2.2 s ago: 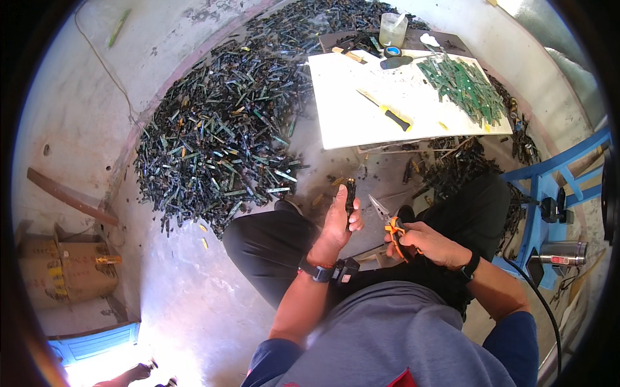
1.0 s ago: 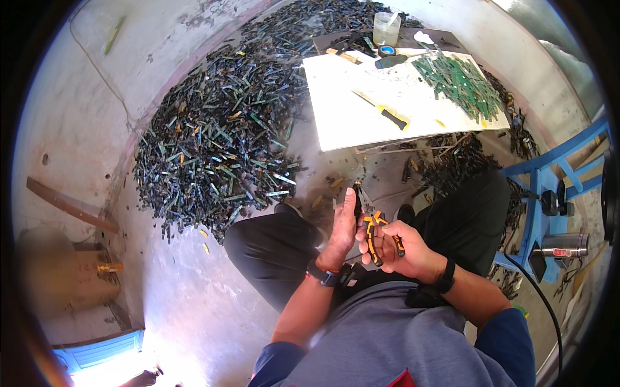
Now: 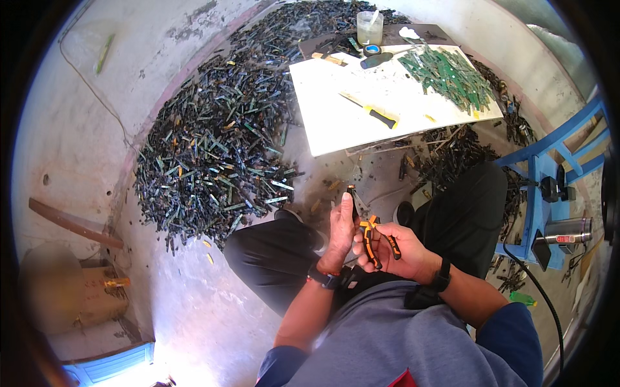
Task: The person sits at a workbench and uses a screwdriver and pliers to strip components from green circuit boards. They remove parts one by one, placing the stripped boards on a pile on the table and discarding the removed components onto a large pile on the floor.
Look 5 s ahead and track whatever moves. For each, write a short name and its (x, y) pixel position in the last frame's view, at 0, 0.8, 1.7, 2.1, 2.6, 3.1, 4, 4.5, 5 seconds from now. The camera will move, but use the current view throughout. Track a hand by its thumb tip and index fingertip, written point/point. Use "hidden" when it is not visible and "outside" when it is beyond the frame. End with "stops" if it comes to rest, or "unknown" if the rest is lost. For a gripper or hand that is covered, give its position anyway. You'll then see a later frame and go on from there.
orange and black needle-nose pliers: (369, 224) (386, 218) (408, 219) (410, 239) (397, 233) (379, 236) (372, 234) (377, 236) (376, 242)
narrow circuit board strip with black casing: (352, 204) (356, 210) (367, 230) (366, 233) (354, 216) (353, 213) (350, 212) (354, 215) (355, 212)
left hand: (346, 196)/(359, 214) (348, 198)/(357, 222) (367, 217)/(366, 243) (367, 216)/(359, 249) (348, 199)/(357, 229) stops
right hand: (378, 224)/(359, 239) (390, 231)/(398, 236) (423, 227)/(420, 211) (428, 244)/(415, 228) (409, 242)/(394, 251) (390, 239)/(370, 254) (380, 239)/(363, 252) (387, 238)/(374, 251) (384, 247)/(365, 260)

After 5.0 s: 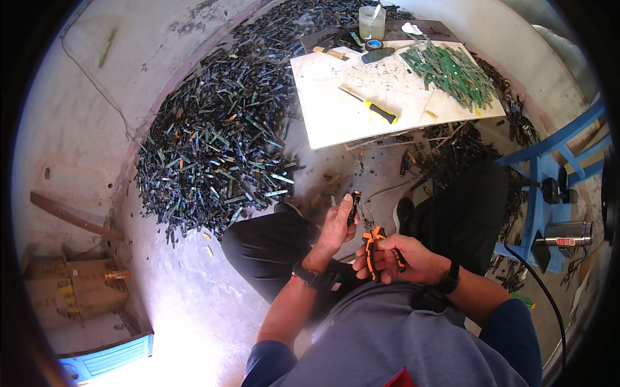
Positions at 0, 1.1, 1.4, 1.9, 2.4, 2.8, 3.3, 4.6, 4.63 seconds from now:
orange and black needle-nose pliers: (373, 237) (374, 232) (375, 231) (380, 232) (379, 230) (390, 222) (394, 223) (379, 230) (379, 230)
right hand: (381, 242)/(361, 255) (382, 235)/(363, 251) (382, 235)/(364, 250) (388, 234)/(374, 250) (384, 240)/(379, 251) (400, 235)/(405, 233) (404, 233)/(395, 241) (386, 234)/(372, 249) (386, 234)/(373, 249)

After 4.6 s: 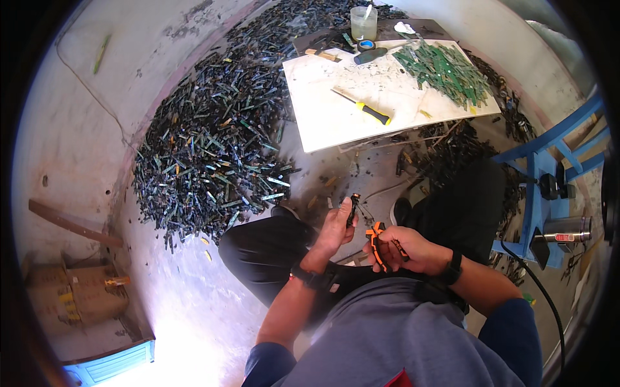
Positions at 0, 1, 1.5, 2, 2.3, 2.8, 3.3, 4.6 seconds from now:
orange and black needle-nose pliers: (375, 231) (382, 233) (383, 235) (379, 235) (378, 233) (373, 234) (370, 232) (399, 222)
right hand: (382, 236)/(369, 251) (386, 241)/(383, 254) (387, 244)/(384, 258) (384, 247)/(374, 258) (386, 241)/(372, 255) (378, 235)/(366, 254) (376, 230)/(364, 251) (406, 237)/(396, 242)

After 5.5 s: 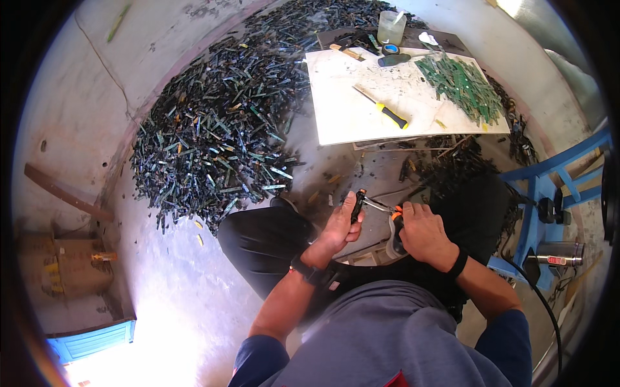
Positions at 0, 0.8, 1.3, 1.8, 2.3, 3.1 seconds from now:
orange and black needle-nose pliers: (396, 213) (385, 209) (383, 213) (386, 217) (377, 230) (392, 228)
narrow circuit board strip with black casing: (357, 206) (355, 202) (354, 203) (355, 206) (351, 206) (374, 210)
left hand: (350, 192)/(359, 220) (348, 189)/(359, 215) (346, 189)/(356, 214) (347, 191)/(357, 218) (341, 192)/(354, 220) (358, 201)/(367, 231)
right hand: (407, 229)/(409, 211) (399, 221)/(402, 209) (392, 224)/(396, 214) (387, 232)/(394, 233) (378, 239)/(373, 249) (404, 236)/(405, 225)

